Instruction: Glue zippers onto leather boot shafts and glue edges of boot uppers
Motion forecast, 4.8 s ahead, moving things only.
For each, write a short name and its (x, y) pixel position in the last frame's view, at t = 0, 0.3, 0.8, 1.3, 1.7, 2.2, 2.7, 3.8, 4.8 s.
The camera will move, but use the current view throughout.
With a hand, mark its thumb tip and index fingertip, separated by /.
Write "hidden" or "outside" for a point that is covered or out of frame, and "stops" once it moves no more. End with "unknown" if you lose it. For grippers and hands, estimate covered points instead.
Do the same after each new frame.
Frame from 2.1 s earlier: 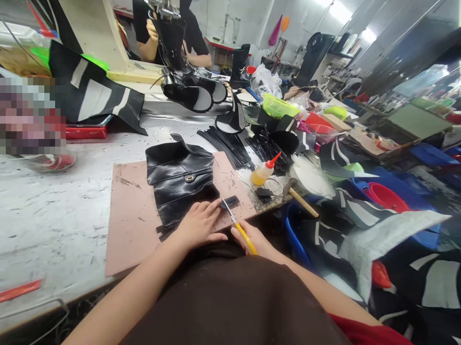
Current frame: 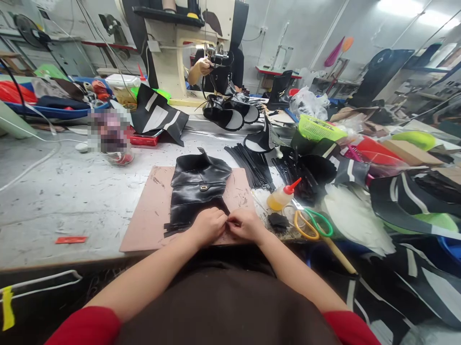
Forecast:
black leather boot upper with buckle: (200, 191) (200, 191) (200, 191) (200, 191) (200, 191) (195, 198) (202, 219) (200, 231) (197, 227)
left hand: (225, 221)/(223, 224) (224, 225)/(225, 228) (225, 226)/(225, 229) (223, 224)/(224, 228) (219, 224)/(221, 220) (176, 219)/(179, 206) (153, 198)/(152, 199) (172, 212)/(173, 212) (173, 220)/(176, 218)
right hand: (230, 222)/(228, 224) (229, 226)/(228, 228) (229, 226)/(229, 226) (238, 225)/(244, 227) (246, 211)/(245, 216) (204, 193)/(200, 191) (209, 222)/(204, 201) (212, 242)/(221, 237) (182, 248)/(186, 248)

